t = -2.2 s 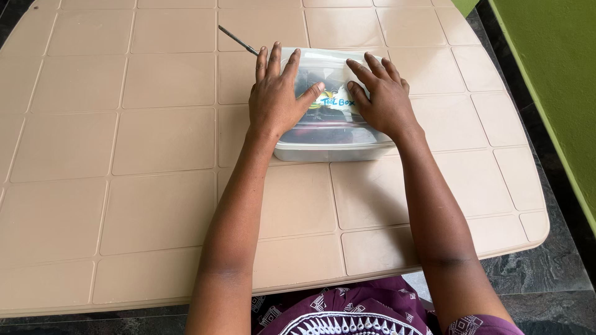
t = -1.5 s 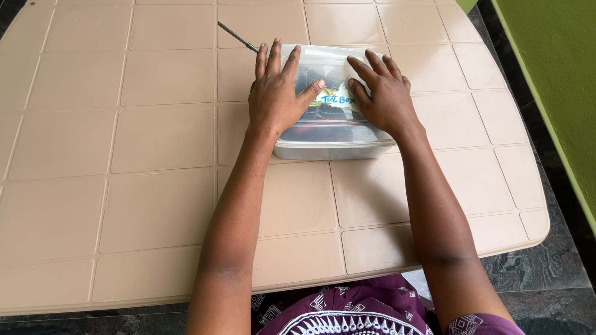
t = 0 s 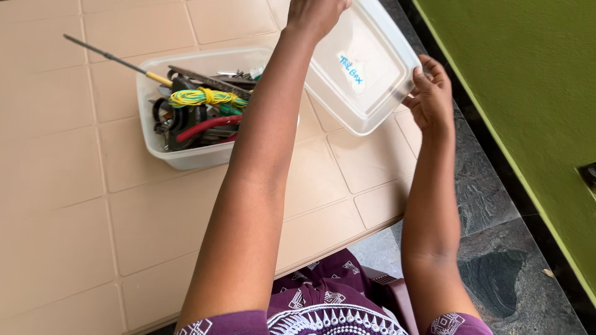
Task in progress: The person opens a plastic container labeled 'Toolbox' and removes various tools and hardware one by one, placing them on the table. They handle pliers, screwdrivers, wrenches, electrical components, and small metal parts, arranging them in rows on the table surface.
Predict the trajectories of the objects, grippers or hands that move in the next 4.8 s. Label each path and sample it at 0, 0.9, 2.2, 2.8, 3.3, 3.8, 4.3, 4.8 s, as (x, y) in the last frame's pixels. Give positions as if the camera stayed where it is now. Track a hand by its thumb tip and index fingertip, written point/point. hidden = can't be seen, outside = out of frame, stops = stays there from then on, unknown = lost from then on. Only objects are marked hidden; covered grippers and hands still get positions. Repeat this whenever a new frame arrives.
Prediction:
translucent toolbox lid: (359, 61) (347, 32) stops
red-handled pliers: (222, 126) (222, 126) (269, 129) (242, 55) (100, 92) (125, 106) (120, 113) (98, 114)
left hand: (349, 0)/outside (369, 68)/(350, 42) (262, 129)/(255, 124) (209, 80)/(204, 66) (78, 109)/(89, 104) (107, 119)/(105, 112) (103, 125)/(101, 119) (104, 115)/(82, 105)
right hand: (417, 71)/(418, 62) (399, 46)/(396, 48) (294, 121)/(288, 109) (257, 43)/(276, 0) (98, 132)/(86, 94) (121, 134)/(114, 108) (117, 136)/(114, 116) (165, 148)/(148, 134)

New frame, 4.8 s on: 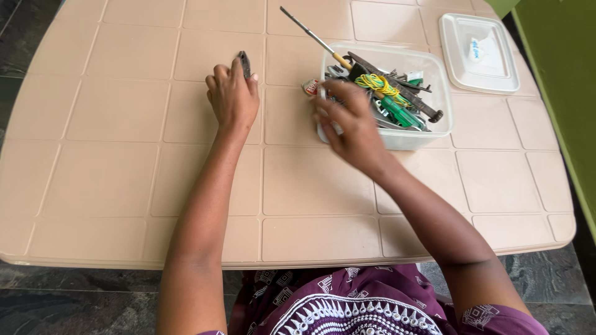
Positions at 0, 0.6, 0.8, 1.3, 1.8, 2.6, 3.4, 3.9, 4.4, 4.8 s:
yellow-green wire bundle: (381, 87) (392, 80) (397, 74) (426, 65) (479, 46) (400, 58) (429, 50) stops
thick steel chisel: (398, 88) (398, 88) (398, 88) (398, 88) (398, 88) (398, 88) (408, 80) (463, 48) (550, 114) (539, 130)
left hand: (256, 78)/(242, 66) (385, 80)/(383, 66) (395, 74)/(389, 67) (401, 92)/(399, 67) (427, 75)/(425, 46) (371, 53)/(375, 46) (379, 80)/(383, 78) (447, 48)/(451, 39) (526, 104)/(523, 104) (521, 119)/(521, 119)
right hand: (320, 116)/(316, 100) (391, 93)/(391, 73) (391, 90)/(393, 72) (413, 72)/(410, 66) (473, 45)/(466, 43) (420, 63)/(427, 52) (401, 100)/(403, 96) (454, 66)/(451, 64) (528, 134)/(548, 119) (530, 143)/(544, 135)

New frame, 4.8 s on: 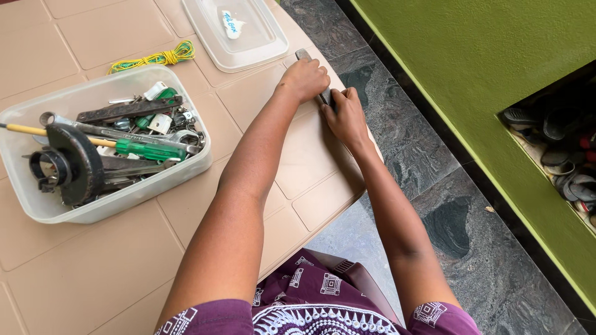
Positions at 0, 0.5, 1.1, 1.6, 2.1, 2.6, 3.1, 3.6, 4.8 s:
thick steel chisel: (324, 93) (325, 97) (323, 98) (312, 113) stops
flat dark metal strip: (129, 110) (129, 110) (129, 110) (129, 115) (128, 120) (132, 117) (109, 90) (272, 64) (298, 98)
left hand: (317, 83)/(318, 81) (311, 83)/(311, 86) (310, 85)/(322, 82) (222, 79)/(221, 61) (114, 119)/(114, 113) (128, 130)/(126, 113) (102, 78)/(103, 80) (257, 36)/(254, 41) (303, 99)/(290, 82)
right hand: (324, 107)/(333, 94) (323, 108)/(332, 97) (320, 112)/(330, 100) (255, 102)/(254, 85) (162, 118)/(148, 110) (164, 120)/(156, 115) (145, 92)/(136, 85) (295, 96)/(298, 82) (309, 117)/(307, 107)

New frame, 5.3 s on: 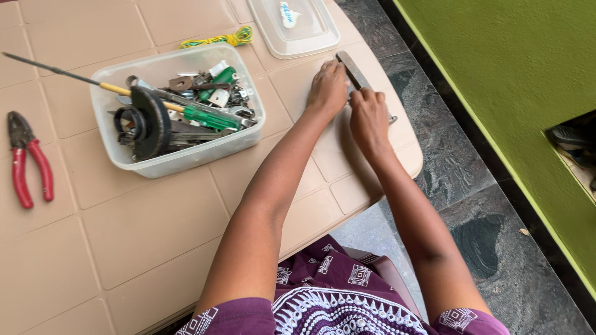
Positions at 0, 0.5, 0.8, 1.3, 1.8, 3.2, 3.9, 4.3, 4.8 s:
flat dark metal strip: (347, 88) (354, 103) stops
long green-handled screwdriver: (119, 90) (119, 90) (182, 111) (142, 101) (135, 56) outside outside outside outside
left hand: (348, 82)/(341, 64) (220, 70)/(221, 64) (195, 92)/(191, 90) (159, 45)/(159, 48) (153, 55)/(124, 14) outside outside outside (204, 145)/(170, 76)
right hand: (358, 105)/(354, 96) (238, 91)/(232, 84) (205, 122)/(214, 115) (210, 115)/(213, 105) (209, 83)/(216, 72) outside outside outside (196, 100)/(195, 95)

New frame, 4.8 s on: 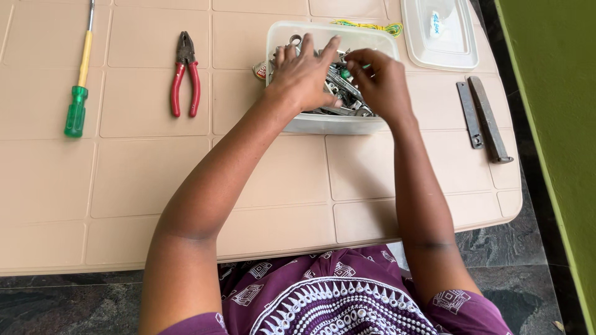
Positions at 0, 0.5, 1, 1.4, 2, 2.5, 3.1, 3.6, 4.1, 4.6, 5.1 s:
black grinder guard: (314, 74) (313, 70) (322, 40) outside (249, 7) (248, 15) stops
pointed steel blade: hidden hidden (317, 86) (317, 86) (317, 86) (317, 86) (317, 86) (308, 85) (307, 85) (322, 34) (456, 48)
left hand: (336, 108)/(334, 37) (319, 106)/(301, 40) (339, 52)/(317, 15) outside (228, 12)/(223, 7) (231, 18)/(226, 24) outside (289, 80)/(300, 80) (293, 86)/(299, 74) (318, 53)/(304, 5) (437, 66)/(447, 23)
right hand: (350, 65)/(349, 60) (340, 79)/(340, 74) (339, 71)/(339, 63) (264, 2)/outside (261, 35)/(267, 4) (260, 40)/(271, 23) (266, 15)/outside (319, 100)/(321, 87) (320, 99)/(325, 92) (331, 52)/(335, 51) (449, 48)/(452, 33)

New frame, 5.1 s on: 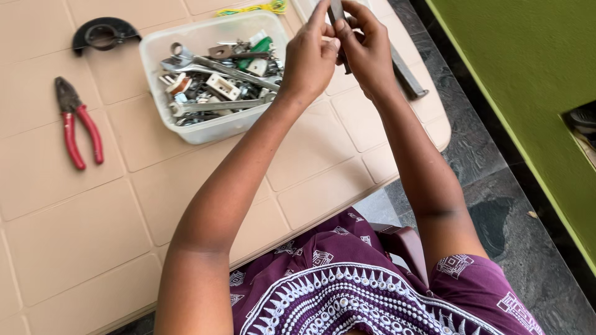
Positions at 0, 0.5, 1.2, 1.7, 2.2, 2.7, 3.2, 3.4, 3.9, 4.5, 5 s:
pointed steel blade: (339, 23) (407, 42) (396, 45) (388, 48) (387, 47) (402, 55) stops
silver ring spanner: (228, 71) (228, 71) (228, 71) (228, 71) (228, 71) (234, 74) (240, 77) (241, 79) (235, 61) (379, 57) (380, 68)
left hand: (333, 43)/outside (384, 78)/(382, 53) (396, 79)/(383, 59) (393, 81)/(382, 60) (394, 81)/(383, 62) (395, 92)/(397, 84) (233, 85)/(238, 71) (230, 87)/(228, 76) (222, 57)/(217, 36) (371, 73)/(376, 57) (364, 79)/(370, 58)
right hand: (336, 23)/(334, 7) (404, 61)/(411, 44) (396, 58)/(400, 50) (393, 62)/(397, 53) (390, 60)/(396, 52) (391, 10)/(387, 3) (253, 79)/(247, 67) (257, 92)/(249, 75) (257, 75)/(249, 63) (379, 68)/(384, 51) (377, 74)/(379, 60)

